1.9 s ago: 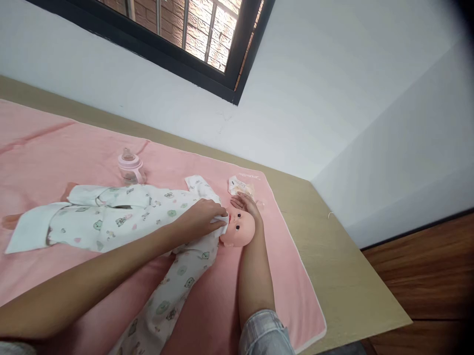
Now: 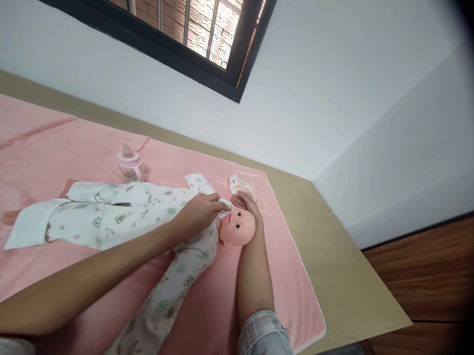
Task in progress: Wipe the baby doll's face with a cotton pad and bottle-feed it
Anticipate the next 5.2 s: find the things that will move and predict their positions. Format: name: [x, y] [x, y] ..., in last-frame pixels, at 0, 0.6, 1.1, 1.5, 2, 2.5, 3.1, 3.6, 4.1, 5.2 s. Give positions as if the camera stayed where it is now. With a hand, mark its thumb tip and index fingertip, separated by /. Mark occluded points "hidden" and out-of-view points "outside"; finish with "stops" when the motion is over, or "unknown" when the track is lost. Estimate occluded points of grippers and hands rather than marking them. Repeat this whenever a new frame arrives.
white cotton pad: [225, 206] [229, 211] [227, 208] [224, 212] [226, 211] [224, 209] [223, 205] [226, 205] [229, 208] [204, 185]
left hand: [215, 208]/[227, 213] [217, 212]/[231, 218] [217, 209]/[229, 214] [215, 213]/[226, 219] [222, 218]/[223, 220] [222, 215]/[222, 216] [220, 211]/[223, 212] [220, 211]/[227, 213] [221, 213]/[228, 218] [206, 188]/[211, 189]

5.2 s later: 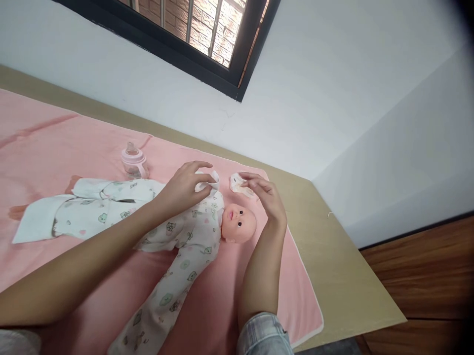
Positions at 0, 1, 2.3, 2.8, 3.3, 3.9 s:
white cotton pad: [208, 182] [257, 188] [248, 185] stops
pink baby bottle: [134, 162] hidden hidden [136, 156] [183, 158] [205, 178]
clear plastic bottle cap: hidden hidden [263, 201] [263, 201] [264, 167] [223, 170]
left hand: [210, 186]/[214, 187] [169, 147]/[174, 138] unknown
right hand: [251, 182]/[243, 188] [260, 188]/[261, 181] [259, 203]/[269, 197] [261, 201]/[271, 196] [259, 170]/[273, 157] [207, 186]/[224, 149]

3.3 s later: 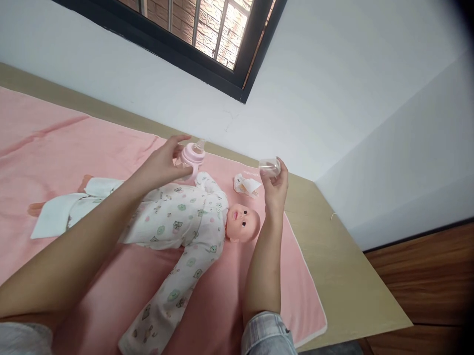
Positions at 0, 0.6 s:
pink baby bottle: [190, 159] [213, 178]
clear plastic bottle cap: [269, 168] [229, 170]
left hand: [193, 169]/[192, 139] [214, 191]/[215, 154]
right hand: [264, 171]/[278, 158] [215, 186]/[231, 150]

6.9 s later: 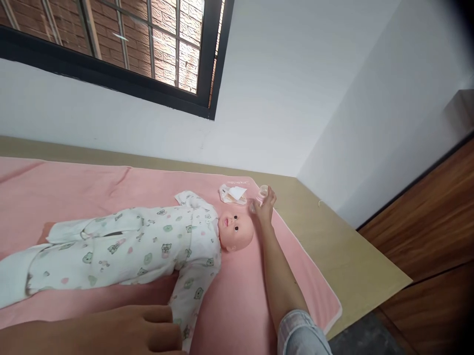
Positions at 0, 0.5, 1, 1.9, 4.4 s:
pink baby bottle: [261, 199] [261, 200] [262, 197] [215, 191] hidden
clear plastic bottle cap: [264, 191] [264, 191] [265, 189] [222, 176] hidden
right hand: [255, 200]/[269, 187] [255, 201]/[271, 189] [255, 197]/[276, 185] [215, 198]/[232, 162] [249, 198]/[244, 204]

